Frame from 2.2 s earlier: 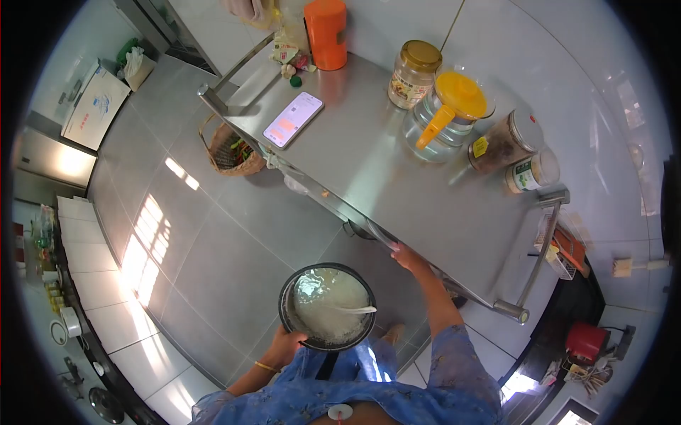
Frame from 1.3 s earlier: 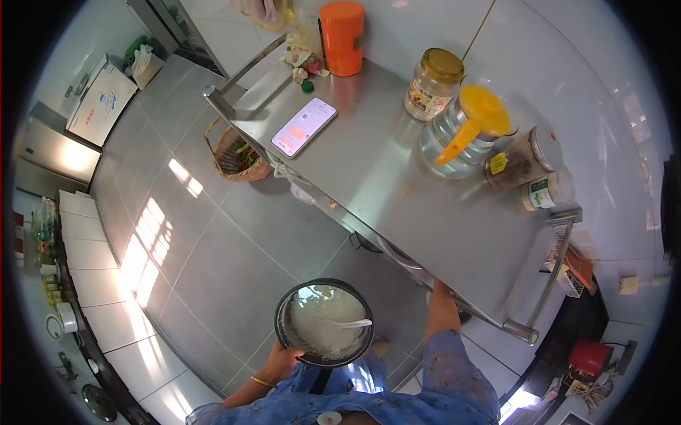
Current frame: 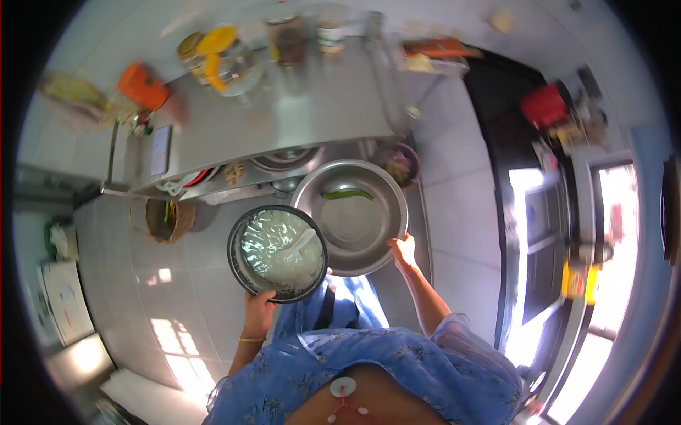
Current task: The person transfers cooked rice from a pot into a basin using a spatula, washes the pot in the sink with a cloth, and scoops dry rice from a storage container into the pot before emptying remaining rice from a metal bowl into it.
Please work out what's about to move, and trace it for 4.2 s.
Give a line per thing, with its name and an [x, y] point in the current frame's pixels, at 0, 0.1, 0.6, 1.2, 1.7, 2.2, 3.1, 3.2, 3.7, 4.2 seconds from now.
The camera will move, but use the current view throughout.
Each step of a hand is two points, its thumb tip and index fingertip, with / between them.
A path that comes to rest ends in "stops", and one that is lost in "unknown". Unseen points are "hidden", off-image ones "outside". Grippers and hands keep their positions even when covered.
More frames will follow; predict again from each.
black rice cooker pot: [278, 253] [289, 262] [324, 334] [418, 367] [430, 370] [331, 346] [180, 250] [193, 247] [387, 375] outside
white rice spatula: [297, 244] [297, 244] [297, 244] [297, 244] [297, 244] [297, 244] [297, 244] [297, 244] [362, 293] [502, 375]
large steel basin: [350, 217] [384, 255] outside outside outside stops
green chili pepper: [347, 193] [347, 193] [347, 193] [347, 193] [513, 397] [513, 386] hidden hidden hidden hidden
left hand: [271, 292]/[270, 280] [277, 301]/[276, 285] [281, 356]/[293, 347] [374, 387]/[385, 375] [391, 398]/[399, 385] [314, 382]/[316, 369] [168, 285]/[171, 270] [175, 281]/[180, 266] [335, 385]/[341, 379] outside
right hand: [389, 242]/[390, 235] [409, 277]/[411, 269] outside outside [507, 401]/[509, 398] [526, 376]/[531, 372] [203, 173]/[204, 167] [210, 199]/[208, 186] [401, 424]/[410, 421] outside

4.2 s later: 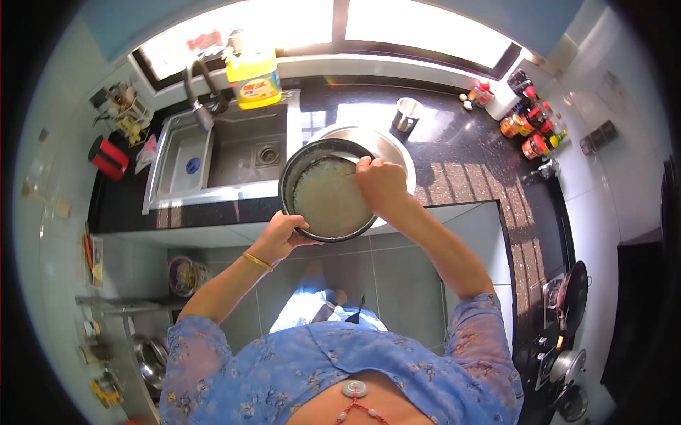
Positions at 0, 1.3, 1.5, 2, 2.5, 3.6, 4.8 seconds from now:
black rice cooker pot: [329, 190] [368, 151] [366, 151] [360, 148] [354, 147] [358, 134] [359, 122]
white rice spatula: [349, 159] [348, 170] [344, 175] [336, 176] [341, 183] hidden hidden
left hand: [307, 224]/[311, 214] [345, 167]/[339, 151] [345, 168]/[338, 151] [338, 166]/[332, 146] [328, 166]/[325, 140] [324, 151]/[325, 130] [325, 133]/[319, 112]
right hand: [371, 180]/[369, 166] [381, 150]/[375, 145] [377, 151]/[369, 146] [372, 156]/[360, 149] [372, 159]/[363, 154] [397, 175]/[392, 152] [384, 165]/[374, 140]

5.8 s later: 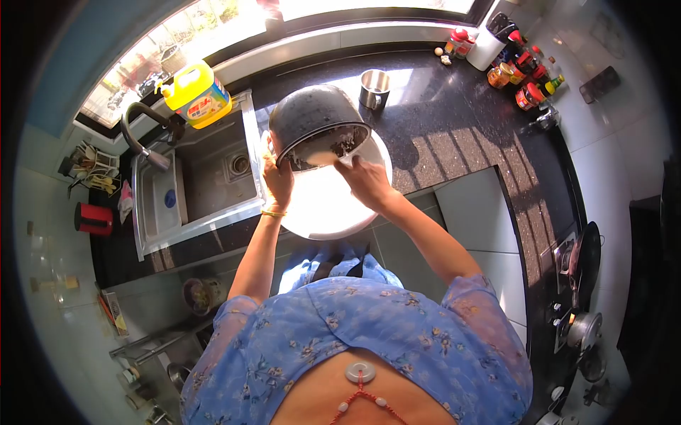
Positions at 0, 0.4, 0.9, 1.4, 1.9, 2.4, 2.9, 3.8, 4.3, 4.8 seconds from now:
black rice cooker pot: [319, 127] [320, 131] [323, 139] [319, 146] [309, 137] [303, 134] [297, 132] [215, 156] [183, 194] [182, 180]
white rice spatula: [344, 158] [337, 163] [328, 114] [309, 126] [320, 152] [319, 166] [325, 155] [250, 173] [197, 203] [197, 203]
left hand: [281, 158]/[269, 135] [286, 147]/[281, 140] [296, 172]/[298, 172] [289, 178]/[286, 159] [282, 170]/[273, 154] [274, 169]/[259, 147] [265, 167]/[253, 141] [205, 192]/[196, 173] [179, 221]/[181, 214] [176, 204]/[179, 198]
right hand: [353, 170]/[337, 155] [370, 183]/[351, 160] [357, 150]/[341, 130] [347, 149]/[326, 132] [351, 163]/[333, 150] [338, 171]/[318, 159] [343, 180]/[326, 161] [229, 180]/[232, 165] [155, 144]/[155, 135] [178, 152]/[176, 150]

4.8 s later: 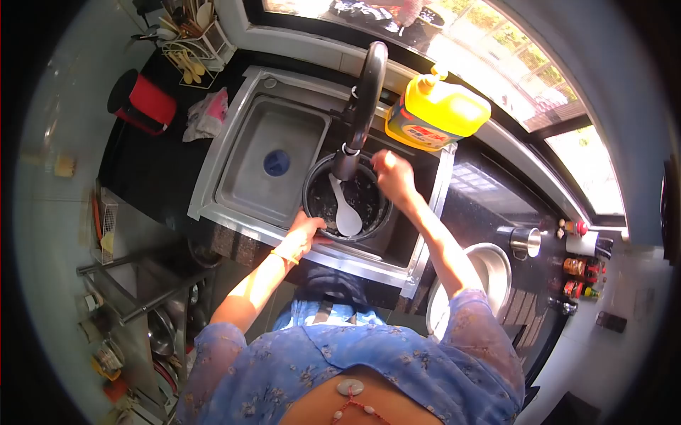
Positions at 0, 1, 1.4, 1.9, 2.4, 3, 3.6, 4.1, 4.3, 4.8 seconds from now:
black rice cooker pot: [347, 197] [365, 190] [361, 186] [363, 187] [367, 187] [363, 188] [363, 189] [356, 186] [364, 198] [359, 191]
white rice spatula: [344, 209] [343, 213] [347, 205] [345, 207] [345, 209] [373, 187] [362, 205] [355, 222] [374, 210] [360, 205]
left hand: [322, 223]/[323, 209] [332, 209]/[330, 190] [327, 203]/[327, 181] [334, 198]/[331, 183] [339, 194]/[333, 183] [338, 198]/[320, 178] [336, 194]/[319, 179] [333, 193]/[323, 184] [338, 201]/[333, 193] [333, 207]/[329, 190]
right hand: [374, 168]/[371, 160] [362, 215]/[363, 206] [367, 215]/[370, 214] [366, 217]/[365, 216] [364, 221]/[361, 219] [383, 201]/[382, 195] [375, 226]/[370, 213] [380, 240]/[367, 221] [385, 221]/[380, 212] [377, 216]/[375, 214]

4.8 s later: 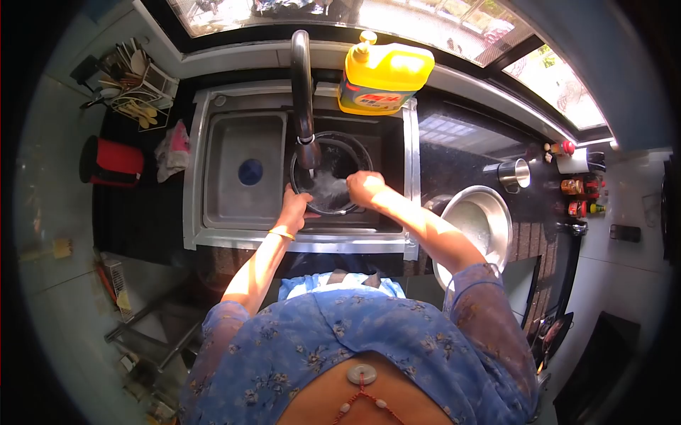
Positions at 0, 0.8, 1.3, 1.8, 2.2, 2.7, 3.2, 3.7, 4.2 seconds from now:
black rice cooker pot: [331, 173] [320, 171] [330, 180] [409, 192] [486, 208] [510, 218] [524, 225] [450, 188] [341, 202]
white rice spatula: [335, 186] [292, 86] [295, 107] [476, 177] [541, 211] [547, 227] [556, 229] [519, 181] [432, 152]
left hand: [310, 196]/[303, 182] [302, 198]/[300, 186] [313, 209]/[315, 197] [374, 214]/[373, 180] [449, 219]/[451, 183] [482, 235]/[494, 214] [505, 235]/[520, 223] [425, 218]/[427, 205] [320, 229]/[321, 226]
right hand: [355, 192]/[353, 190] [315, 116]/[312, 119] [322, 124]/[324, 124] [463, 202]/[458, 197] [521, 225]/[518, 218] [528, 235]/[525, 225] [535, 235]/[533, 230] [503, 193]/[498, 190] [429, 149]/[429, 154]

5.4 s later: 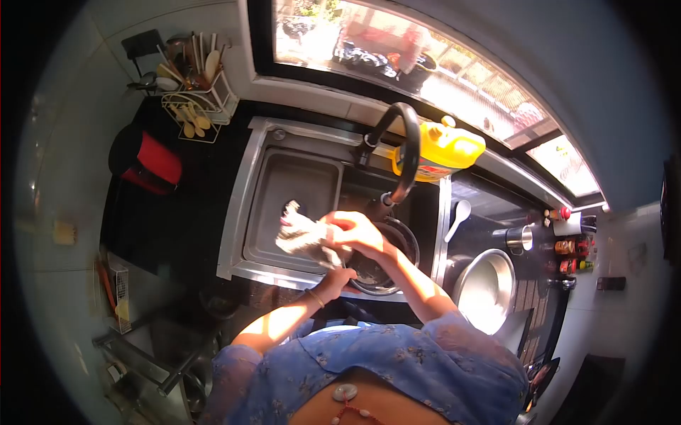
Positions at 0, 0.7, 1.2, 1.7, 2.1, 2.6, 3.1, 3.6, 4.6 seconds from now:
black rice cooker pot: [383, 258] [377, 240] [381, 233] stops
pink and white dishcloth: [305, 235] [346, 172] [377, 227] [367, 250] [355, 229] [376, 228] [377, 242] [391, 230] [391, 230]
left hand: [356, 275]/[356, 265] [361, 262]/[362, 255] [364, 256]/[356, 240] [356, 256]/[349, 238] [359, 250]/[356, 234] [356, 247]/[350, 227] [351, 244]/[347, 224] stops
right hand: [329, 240]/[321, 228] [352, 169]/[346, 156] [381, 224]/[386, 214] [371, 254]/[367, 253] [359, 234]/[350, 225] [376, 232]/[369, 227] [381, 251]/[378, 250] [361, 257]/[354, 256] [359, 260]/[356, 258]

